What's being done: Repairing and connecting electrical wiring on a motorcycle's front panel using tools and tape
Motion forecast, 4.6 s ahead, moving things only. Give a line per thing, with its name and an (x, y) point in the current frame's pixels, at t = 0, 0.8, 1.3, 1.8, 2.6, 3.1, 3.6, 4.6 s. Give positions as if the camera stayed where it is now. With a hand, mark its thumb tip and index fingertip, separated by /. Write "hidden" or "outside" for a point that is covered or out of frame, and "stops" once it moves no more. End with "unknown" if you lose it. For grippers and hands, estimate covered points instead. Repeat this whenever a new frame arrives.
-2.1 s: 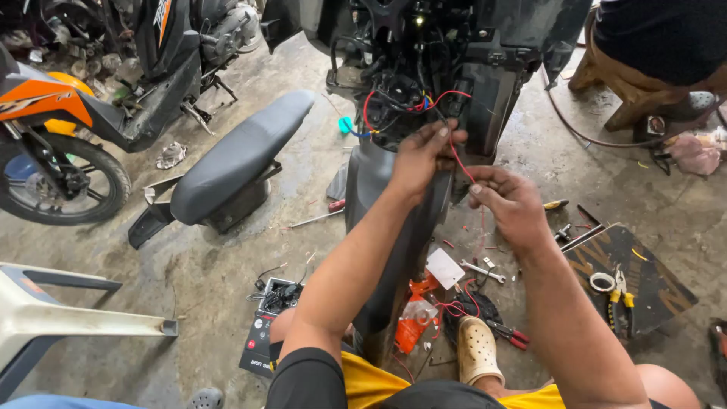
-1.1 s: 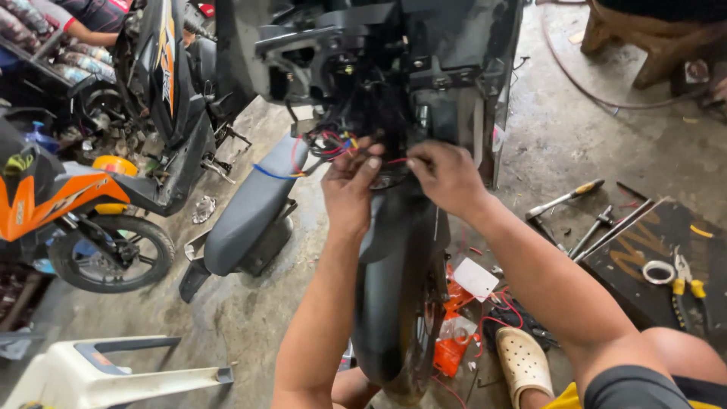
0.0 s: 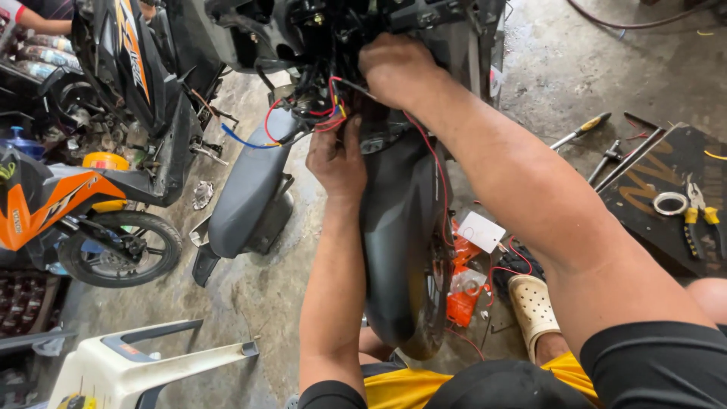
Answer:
red lead wire with black sleeve: (416, 127) (414, 124) (406, 125) (437, 149) (436, 141) (436, 136) (393, 121) (413, 175)
blue, red and yellow wire bundle with black connector: (270, 139) (270, 137) (269, 138) (268, 133) (269, 131) (271, 132) (270, 127) (298, 140)
left hand: (353, 119)/(345, 114) (355, 121)/(347, 112) (354, 123)/(346, 114) (352, 119)/(346, 110) (354, 116)/(348, 108) (355, 119)/(350, 112) (359, 128)/(345, 114) (439, 219)/(444, 219)

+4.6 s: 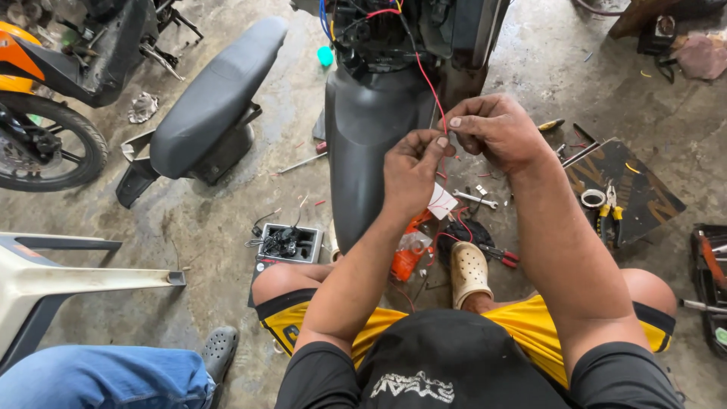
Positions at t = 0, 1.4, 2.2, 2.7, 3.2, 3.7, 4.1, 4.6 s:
red lead wire with black sleeve: (432, 89) (437, 110) (484, 136) (409, 167) (487, 107) (412, 66) (498, 72) (412, 65)
red-handled wire cutters: (500, 254) (500, 254) (508, 251) (512, 250) (609, 176) (486, 91) (486, 81) (448, 220)
left hand: (443, 139)/(447, 141) (454, 176)/(455, 173) (471, 125)/(473, 125) (388, 157)/(389, 151) (476, 104)/(473, 102) (481, 84)/(474, 83) (478, 81)/(477, 81) (458, 102)/(467, 94)
right hand: (450, 124)/(445, 124) (451, 165)/(453, 163) (618, 147)/(614, 142) (504, 268)/(503, 259) (584, 206)/(582, 193) (466, 96)/(470, 93) (477, 89)/(484, 67) (447, 239)/(451, 242)

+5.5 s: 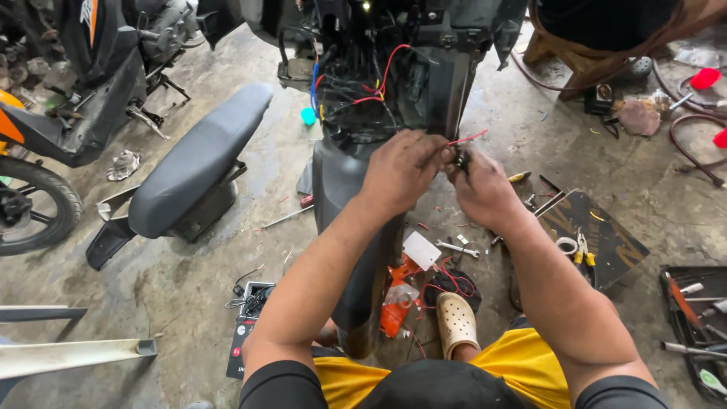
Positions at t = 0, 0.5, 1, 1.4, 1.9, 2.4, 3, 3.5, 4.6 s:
red lead wire with black sleeve: (463, 139) (462, 137) (459, 139) (453, 139) (456, 149) (468, 121) (469, 132) (468, 150) (475, 155)
red-handled wire cutters: (460, 158) (452, 158) (453, 166) (451, 173) (600, 215) hidden hidden hidden hidden
left hand: (447, 151)/(448, 141) (447, 153)/(439, 149) (447, 156)/(432, 159) (450, 157)/(422, 158) (461, 174)/(451, 151) (454, 121)/(456, 135) (464, 143)/(460, 139) (463, 152)/(458, 149) (463, 156)/(461, 149)
right hand: (458, 165)/(451, 160) (454, 168)/(461, 169) (447, 192)/(448, 191) (446, 198)/(447, 185) (586, 227)/(602, 219) (515, 158)/(539, 126) (484, 171)/(505, 121) (473, 167)/(493, 135) (481, 151)/(490, 151)

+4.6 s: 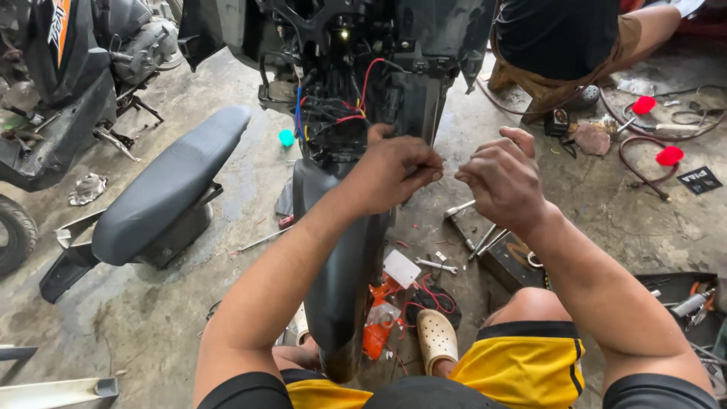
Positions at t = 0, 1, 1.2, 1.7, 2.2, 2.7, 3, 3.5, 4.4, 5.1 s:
red lead wire with black sleeve: (450, 174) (441, 172) (440, 172) (439, 180) (435, 162) hidden hidden hidden (393, 172) (393, 172)
left hand: (439, 176)/(437, 169) (431, 181)/(430, 174) (433, 175)/(428, 174) (432, 174)/(427, 178) (437, 168)/(428, 173) (437, 165)/(429, 172) (439, 166)/(429, 172) (441, 166)/(431, 171) outside/(441, 363) (314, 241)/(286, 201)
right hand: (455, 170)/(464, 170) (453, 172)/(454, 174) (446, 169)/(453, 169) (474, 212)/(496, 185) (444, 175)/(452, 161) (451, 173)/(459, 159) (469, 172)/(480, 173) (460, 179)/(473, 160) (480, 354)/(468, 338) (444, 218)/(448, 232)

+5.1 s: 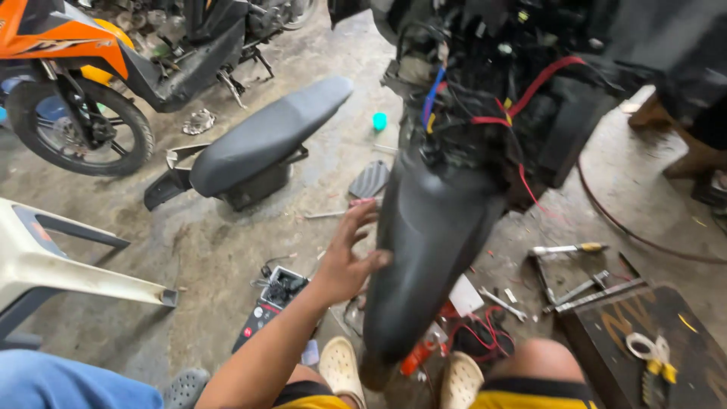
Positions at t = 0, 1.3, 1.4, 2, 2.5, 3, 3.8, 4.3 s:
blue, red and yellow wire bundle with black connector: (432, 105) (432, 105) (432, 105) (432, 105) (432, 105) (419, 117) (409, 185) (434, 152)
loose length of red wire: (482, 333) (482, 333) (482, 333) (492, 339) (492, 370) (431, 363) (419, 333) (430, 324)
right hand: (541, 271)/(540, 290) outside (508, 396)/(509, 393) (506, 346)/(504, 344) (521, 328)/(519, 321) (428, 191)/(430, 172) (425, 168)/(424, 162) (447, 164)/(442, 163)

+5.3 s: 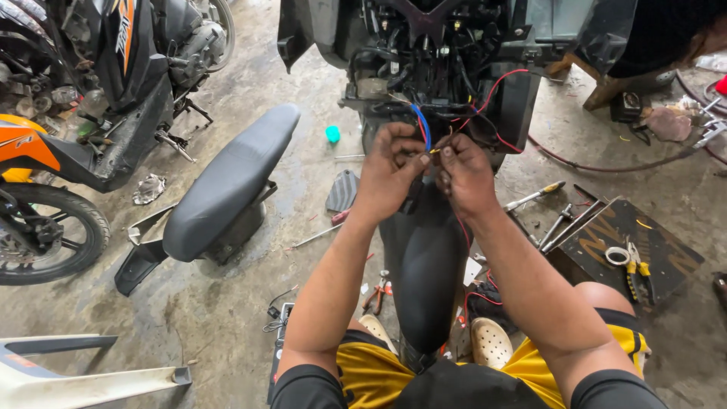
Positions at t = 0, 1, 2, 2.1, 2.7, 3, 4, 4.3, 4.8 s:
blue, red and yellow wire bundle with black connector: (426, 134) (435, 134) (437, 139) (438, 138) (435, 134) (423, 140) hidden hidden (360, 164)
red-handled wire cutters: (584, 316) (584, 316) (584, 316) (584, 316) (584, 316) (584, 316) (584, 316) (584, 316) (575, 333)
loose length of red wire: (479, 284) (473, 285) (462, 279) (460, 278) (460, 287) (500, 297) (582, 349) (517, 365) (501, 337)
left hand: (426, 158)/(411, 131) (434, 164)/(426, 145) (436, 167)/(441, 157) (436, 168)/(438, 160) (434, 161)/(432, 151) (437, 187)/(407, 142) (571, 340)/(568, 300) (521, 366)/(516, 372) (503, 354)/(503, 354)
right hand: (442, 147)/(436, 149) (439, 153)/(441, 152) (445, 155)/(445, 165) (443, 159)/(445, 169) (438, 176)/(445, 140) (526, 261)/(523, 224) (594, 347)/(567, 339) (616, 338)/(603, 338) (563, 348)/(559, 352)

